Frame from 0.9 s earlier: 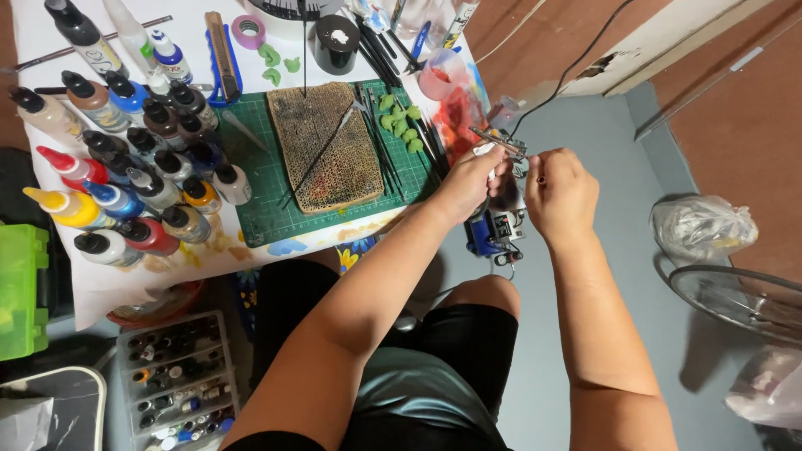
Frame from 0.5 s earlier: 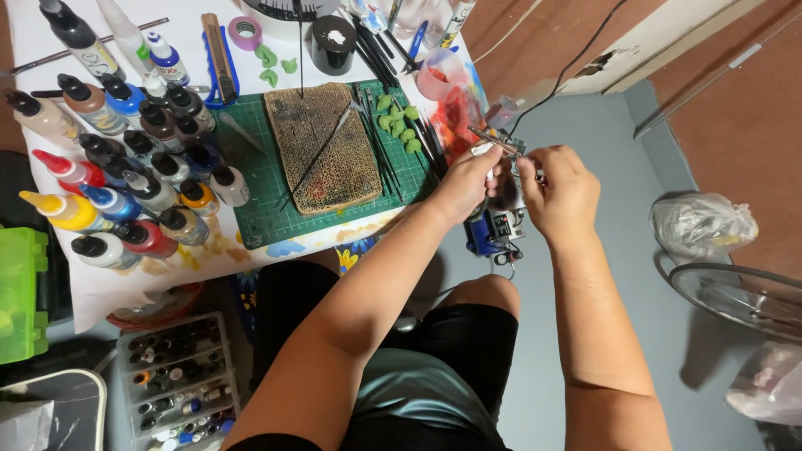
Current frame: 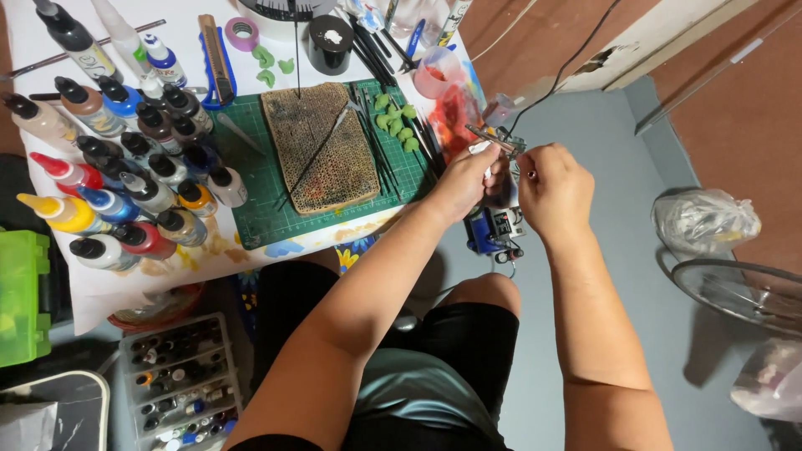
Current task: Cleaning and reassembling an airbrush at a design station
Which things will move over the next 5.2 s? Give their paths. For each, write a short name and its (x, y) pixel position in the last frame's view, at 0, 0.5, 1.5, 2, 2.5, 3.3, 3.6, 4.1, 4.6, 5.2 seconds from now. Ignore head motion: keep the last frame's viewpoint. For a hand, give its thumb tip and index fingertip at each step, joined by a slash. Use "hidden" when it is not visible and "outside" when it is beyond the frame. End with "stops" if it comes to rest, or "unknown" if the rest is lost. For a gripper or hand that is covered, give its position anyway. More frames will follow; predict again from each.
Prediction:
silver airbrush with red handle: (495, 140) (501, 142) (500, 143) (500, 144) (498, 141) (496, 139) (499, 140) (497, 139) (497, 142) (527, 144)
left hand: (494, 146)/(499, 151) (497, 142)/(498, 153) (496, 146)/(501, 151) (497, 145)/(501, 151) (497, 144)/(498, 155) (496, 144)/(501, 154) (499, 146)/(501, 156) (497, 146)/(500, 154) (497, 146)/(500, 151) (516, 151)/(521, 154)
right hand: (525, 156)/(529, 167) (547, 178)/(538, 163) (524, 158)/(526, 154) (518, 158)/(528, 151) (517, 151)/(526, 150) (514, 153)/(533, 169) (522, 147)/(538, 165) (517, 153)/(536, 171) (517, 152)/(516, 152) (520, 153)/(521, 127)

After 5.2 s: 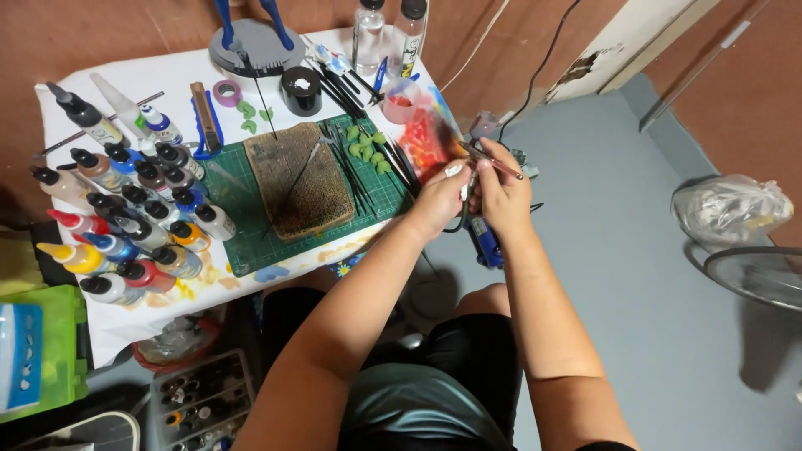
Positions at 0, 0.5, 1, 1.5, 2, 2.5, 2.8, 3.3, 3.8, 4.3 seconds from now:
silver airbrush with red handle: (486, 157) (492, 117) (460, 80) (461, 84) (465, 93) (469, 101) (495, 110) (526, 204) (506, 212) (478, 173)
small white tissue wad: (454, 170) (406, 279) (381, 292) (381, 291) (382, 291) (383, 291) (381, 288) hidden hidden hidden
left hand: (478, 164)/(483, 166) (418, 280)/(420, 276) (383, 292)/(386, 303) (382, 292)/(386, 302) (384, 293)/(386, 303) (386, 297)/(387, 304) (389, 291)/(383, 300) (417, 277)/(423, 278) (483, 206)/(488, 204) (473, 163)/(475, 167)
right hand: (480, 165)/(477, 141) (486, 116)/(485, 104) (456, 82)/(454, 79) (457, 87)/(454, 80) (460, 95)/(462, 78) (462, 101)/(463, 97) (489, 113)/(489, 96) (522, 210)/(533, 200) (505, 215)/(517, 213) (477, 179)/(489, 175)

